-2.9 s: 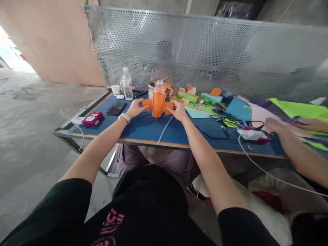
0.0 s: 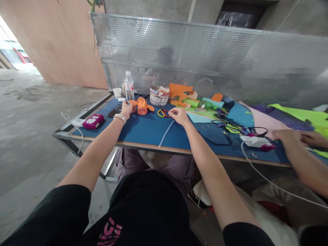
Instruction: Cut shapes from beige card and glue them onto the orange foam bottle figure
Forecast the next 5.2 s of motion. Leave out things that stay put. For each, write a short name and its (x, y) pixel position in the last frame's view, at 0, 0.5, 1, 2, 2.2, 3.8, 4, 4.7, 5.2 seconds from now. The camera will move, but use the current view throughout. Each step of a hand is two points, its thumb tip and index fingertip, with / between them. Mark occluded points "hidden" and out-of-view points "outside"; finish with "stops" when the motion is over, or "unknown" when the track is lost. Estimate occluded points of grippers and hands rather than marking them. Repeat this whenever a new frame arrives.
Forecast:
yellow and red scissors: (162, 113) (162, 113) (162, 113) (161, 112) (161, 112) hidden hidden (169, 85) (168, 89)
left hand: (136, 104)/(130, 101) (137, 107)/(136, 100) (149, 110)/(146, 105) (137, 100)/(133, 104) (135, 101)/(133, 105) (160, 123)/(164, 124) stops
right hand: (168, 114)/(169, 115) (168, 114)/(169, 115) (168, 113)/(169, 115) (155, 117)/(158, 113) (156, 115)/(160, 116) unknown

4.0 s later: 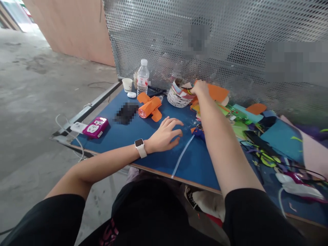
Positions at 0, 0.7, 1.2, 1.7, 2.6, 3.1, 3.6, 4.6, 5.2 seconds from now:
yellow and red scissors: hidden (193, 80) (190, 85) (202, 66) (194, 121) (197, 120) (186, 127) (182, 131) (182, 130)
beige card sheet: hidden (184, 87) (183, 87) (192, 71) (178, 104) (182, 100) (164, 87) (168, 84) (180, 94)
left hand: (175, 136)/(180, 139) (176, 139)/(181, 142) (176, 139)/(181, 142) (174, 136)/(179, 139) (179, 111)/(176, 114) (184, 115)/(174, 122) (179, 94)/(171, 110) (178, 98)/(167, 113) (186, 108)/(174, 119)

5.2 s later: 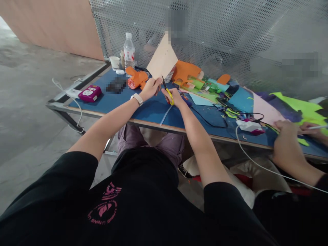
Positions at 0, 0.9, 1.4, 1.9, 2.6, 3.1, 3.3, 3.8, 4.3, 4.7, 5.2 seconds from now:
beige card sheet: (163, 59) (157, 58) stops
left hand: (169, 74)/(160, 85) (161, 78)/(159, 86) (161, 79)/(159, 86) (166, 78)/(160, 85) (166, 78)/(160, 85) (165, 79)/(160, 87) (165, 78)/(160, 87) (162, 79)/(160, 86) (169, 76)/(160, 85) (170, 74)/(161, 84) (166, 75)/(159, 86)

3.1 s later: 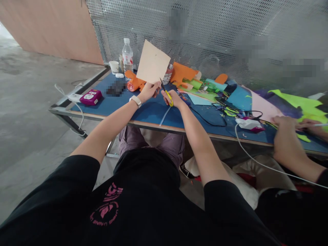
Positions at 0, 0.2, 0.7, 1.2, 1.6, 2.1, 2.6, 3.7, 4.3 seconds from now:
beige card sheet: (153, 63) (154, 63) (153, 63) (153, 62) (153, 62) (153, 62) (153, 62) (154, 62) (162, 60)
left hand: (163, 81)/(158, 89) (163, 81)/(158, 89) (161, 81)/(159, 88) (167, 78)/(159, 87) (168, 76)/(160, 86) (165, 78)/(158, 88) (168, 76)/(158, 86) (166, 76)/(156, 86) (165, 74)/(156, 84)

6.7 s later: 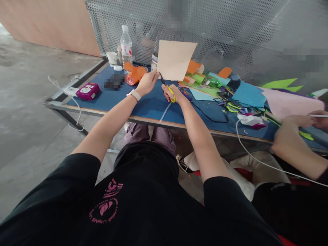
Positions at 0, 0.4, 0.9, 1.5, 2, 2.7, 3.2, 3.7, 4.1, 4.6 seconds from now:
beige card sheet: (175, 60) (175, 60) (176, 62) (173, 65) (167, 74) (169, 62) (163, 64) (168, 66) (167, 65) (165, 53)
left hand: (165, 68)/(159, 79) (164, 68)/(156, 79) (165, 67)/(155, 78) (166, 66)/(158, 78) (162, 66)/(153, 78) (157, 64)/(150, 75) (168, 60)/(157, 73) (169, 62)/(156, 74) (163, 61)/(152, 76) (169, 63)/(155, 75)

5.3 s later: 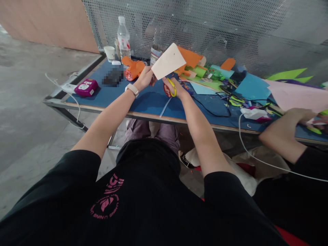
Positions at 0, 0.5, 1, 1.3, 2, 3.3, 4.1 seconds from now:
yellow and red scissors: (169, 85) (167, 82) (166, 82) (166, 82) (166, 81) (172, 78) (182, 74)
beige card sheet: (169, 61) (163, 54) (166, 61) (161, 58) (148, 48) (144, 46) (166, 61)
left hand: (163, 62)/(155, 76) (168, 56)/(157, 74) (157, 60)/(153, 66) (154, 54)/(151, 67) (148, 54)/(151, 69) (151, 62)/(153, 66) unknown
right hand: (159, 72)/(167, 90) (157, 75)/(165, 89) (159, 74)/(168, 91) (158, 74)/(168, 91) (156, 77)/(166, 89) (158, 71)/(169, 83) (161, 70)/(175, 75)

